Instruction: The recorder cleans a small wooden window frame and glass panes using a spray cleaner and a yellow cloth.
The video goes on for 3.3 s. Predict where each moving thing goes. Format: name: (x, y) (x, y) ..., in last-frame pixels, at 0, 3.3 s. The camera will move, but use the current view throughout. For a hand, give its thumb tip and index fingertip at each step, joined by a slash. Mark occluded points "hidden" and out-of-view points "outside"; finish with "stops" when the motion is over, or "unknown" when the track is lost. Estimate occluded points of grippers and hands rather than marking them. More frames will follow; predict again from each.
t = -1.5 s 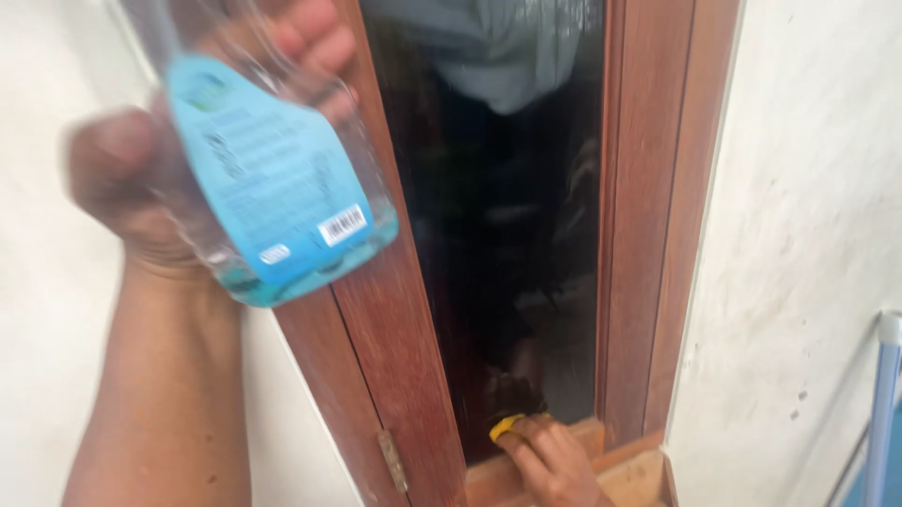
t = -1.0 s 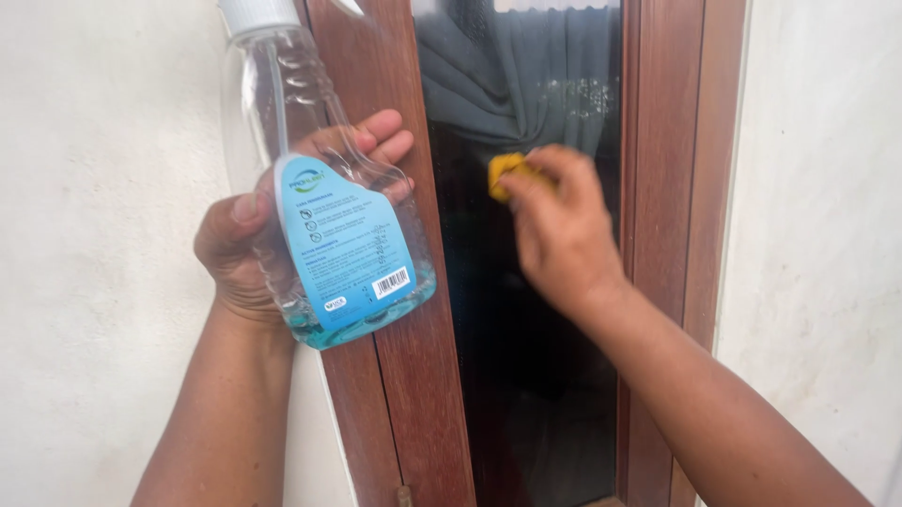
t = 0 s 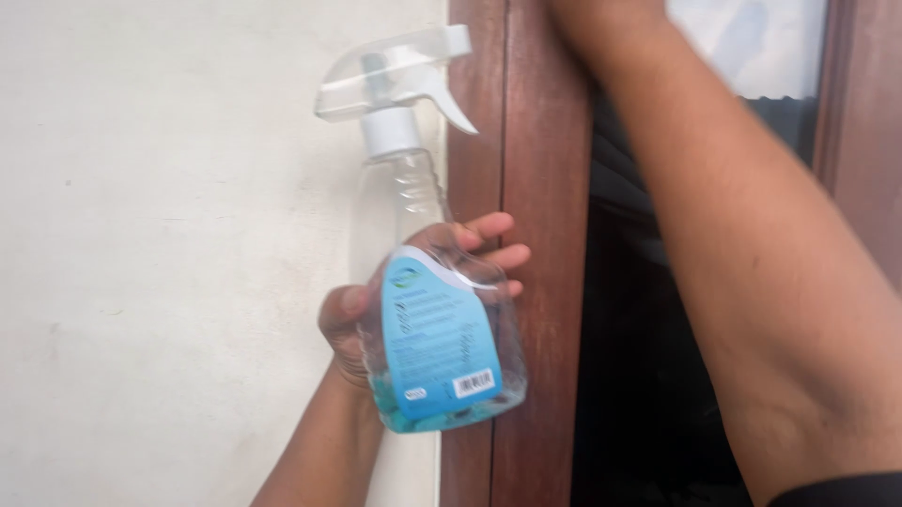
clear spray bottle with blue label: (427, 261) (439, 288)
left hand: (354, 294)/(471, 231) (384, 316)/(475, 269)
right hand: (538, 35)/(532, 37) (569, 117)/(520, 71)

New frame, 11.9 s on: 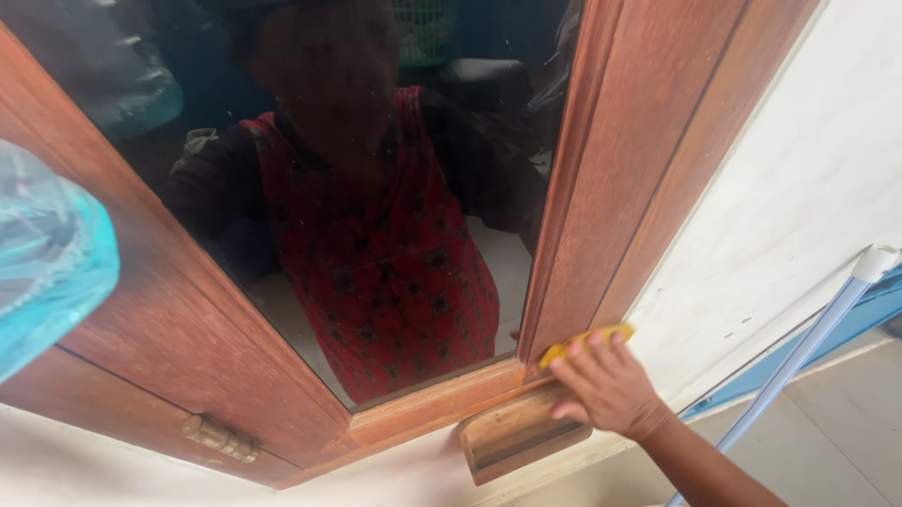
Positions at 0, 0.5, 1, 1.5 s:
yellow cloth: (585, 345) (579, 321) (570, 406) (539, 463)
right hand: (554, 409)/(567, 349) (544, 394)/(555, 328) (582, 430)/(584, 365) (545, 438)/(521, 410)

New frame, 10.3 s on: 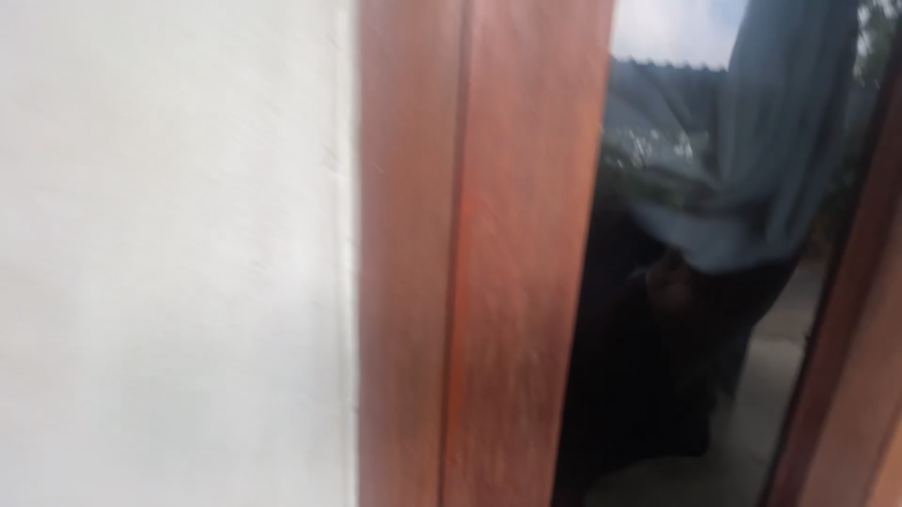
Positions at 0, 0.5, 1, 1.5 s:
yellow cloth: hidden (855, 447) outside outside

